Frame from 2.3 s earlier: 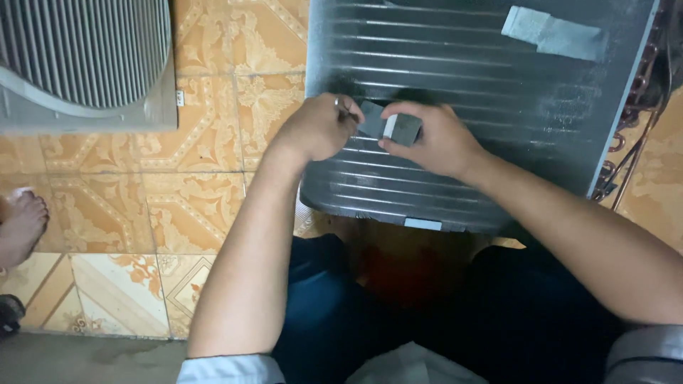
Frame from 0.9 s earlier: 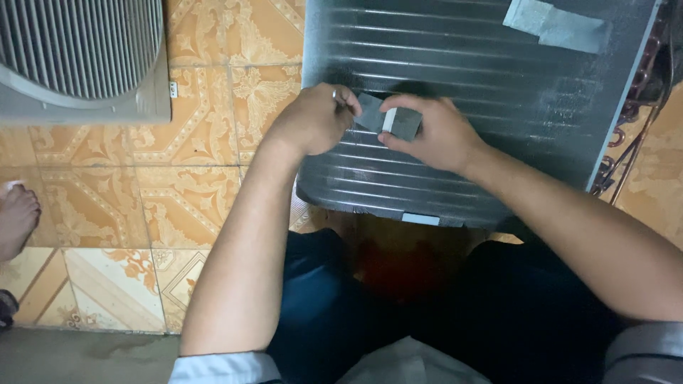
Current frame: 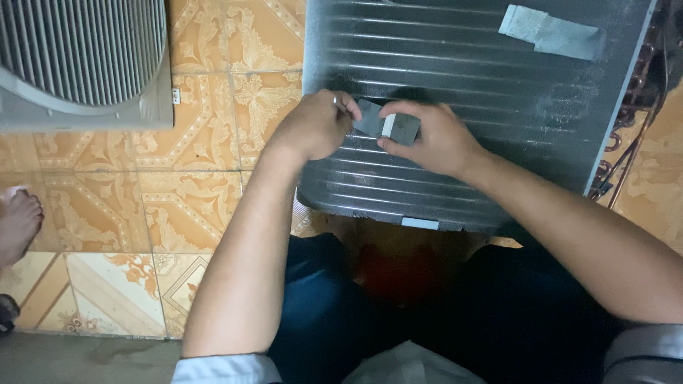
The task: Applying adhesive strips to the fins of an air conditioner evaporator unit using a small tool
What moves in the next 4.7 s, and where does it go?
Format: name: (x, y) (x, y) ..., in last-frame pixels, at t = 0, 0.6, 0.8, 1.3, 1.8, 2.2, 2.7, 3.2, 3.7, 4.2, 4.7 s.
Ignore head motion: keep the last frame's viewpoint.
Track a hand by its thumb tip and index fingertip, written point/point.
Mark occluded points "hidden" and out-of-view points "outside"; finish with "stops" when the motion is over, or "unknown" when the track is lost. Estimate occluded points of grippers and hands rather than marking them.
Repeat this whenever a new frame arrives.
gray strip with white band: (387, 125) (386, 123) (386, 122) (387, 124) (388, 124) (388, 123) (389, 123) (388, 124) (386, 126) (391, 108) (395, 87)
thin metal pick tool: (339, 106) (339, 103) (341, 103) (342, 103) (341, 107) (339, 110) (337, 106) (336, 108) (329, 105) (336, 88) hidden
left hand: (345, 121)/(354, 125) (344, 119)/(356, 123) (344, 120)/(355, 122) (343, 119)/(355, 119) (342, 120)/(356, 119) (350, 118)/(352, 117) (350, 113)/(354, 115) (346, 112)/(361, 106) (340, 108)/(368, 101) (337, 78)/(363, 59) (369, 134)/(438, 132)
right hand: (387, 144)/(383, 114) (384, 144)/(380, 112) (383, 142)/(381, 111) (384, 148)/(382, 113) (387, 146)/(382, 113) (387, 145)/(382, 111) (388, 145)/(383, 113) (388, 144)/(382, 114) (387, 149)/(382, 115) (405, 130)/(379, 120) (408, 131)/(411, 132)

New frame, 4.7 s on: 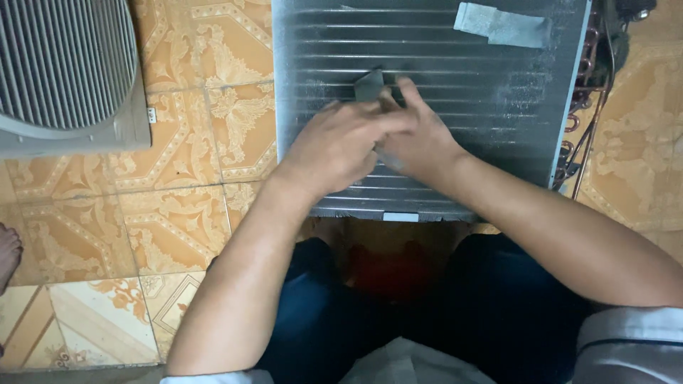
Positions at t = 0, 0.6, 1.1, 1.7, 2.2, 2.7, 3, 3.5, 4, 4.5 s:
gray strip with white band: (370, 90) (378, 98) (389, 95) (396, 80) (399, 92) (399, 101) (395, 101) (385, 105) (382, 106) (385, 101)
thin metal pick tool: hidden hidden (295, 80) (308, 103) (330, 90) (323, 105) (305, 98) (309, 97) stops
left hand: (345, 136)/(410, 129) (312, 99)/(340, 60) (301, 72)/(302, 72) (312, 117)/(318, 104) (319, 123)/(324, 120) (325, 116)/(331, 108) (324, 112)/(330, 108) stops
right hand: (387, 131)/(389, 132) (405, 134)/(364, 109) (394, 105)/(373, 83) (405, 96)/(406, 56) (425, 95)/(441, 85) (423, 115)/(423, 84) (424, 118)/(419, 86) (412, 121)/(408, 91) (410, 119)/(406, 92) (414, 111)/(406, 79)

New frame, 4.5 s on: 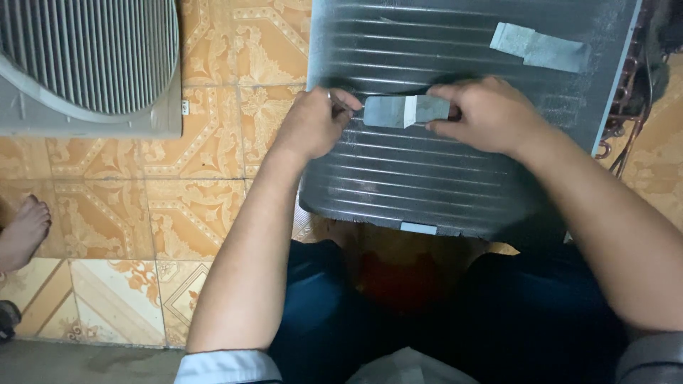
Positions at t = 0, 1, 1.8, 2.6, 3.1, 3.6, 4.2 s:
right hand: (436, 122)/(430, 91) (436, 128)/(434, 102) stops

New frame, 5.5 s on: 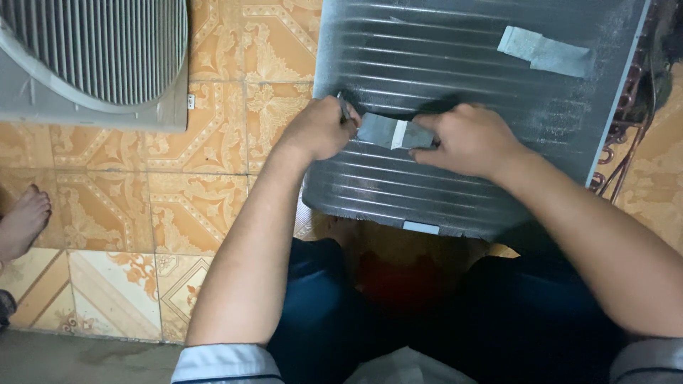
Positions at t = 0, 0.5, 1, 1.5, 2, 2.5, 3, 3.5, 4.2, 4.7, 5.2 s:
right hand: (412, 156)/(423, 126) (414, 153)/(422, 128) (402, 155)/(411, 122) (398, 155)/(405, 125) (403, 155)/(407, 126) (405, 153)/(411, 127) (401, 158)/(409, 128) (404, 160)/(412, 130) (403, 158)/(411, 130) stops

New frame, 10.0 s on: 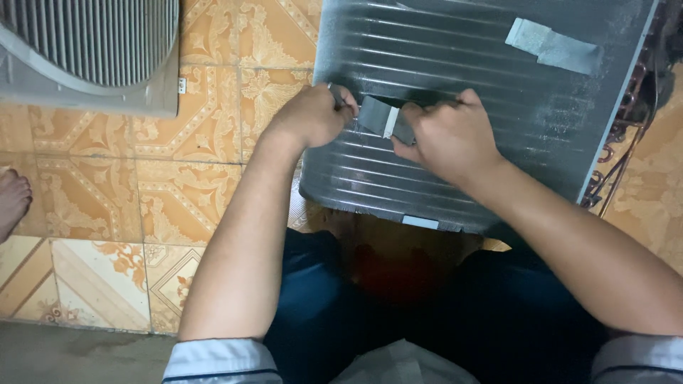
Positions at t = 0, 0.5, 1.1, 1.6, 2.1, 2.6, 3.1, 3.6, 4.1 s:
gray strip with white band: (390, 122) (389, 123) (393, 122) (406, 110) (423, 100) stops
right hand: (399, 144)/(413, 118) (401, 145)/(412, 119) (400, 140)/(415, 119) (414, 133)/(432, 106) (430, 119)/(449, 91) (436, 118)/(450, 86) (434, 121)/(448, 89) (431, 118)/(450, 92) (429, 123)/(450, 95)

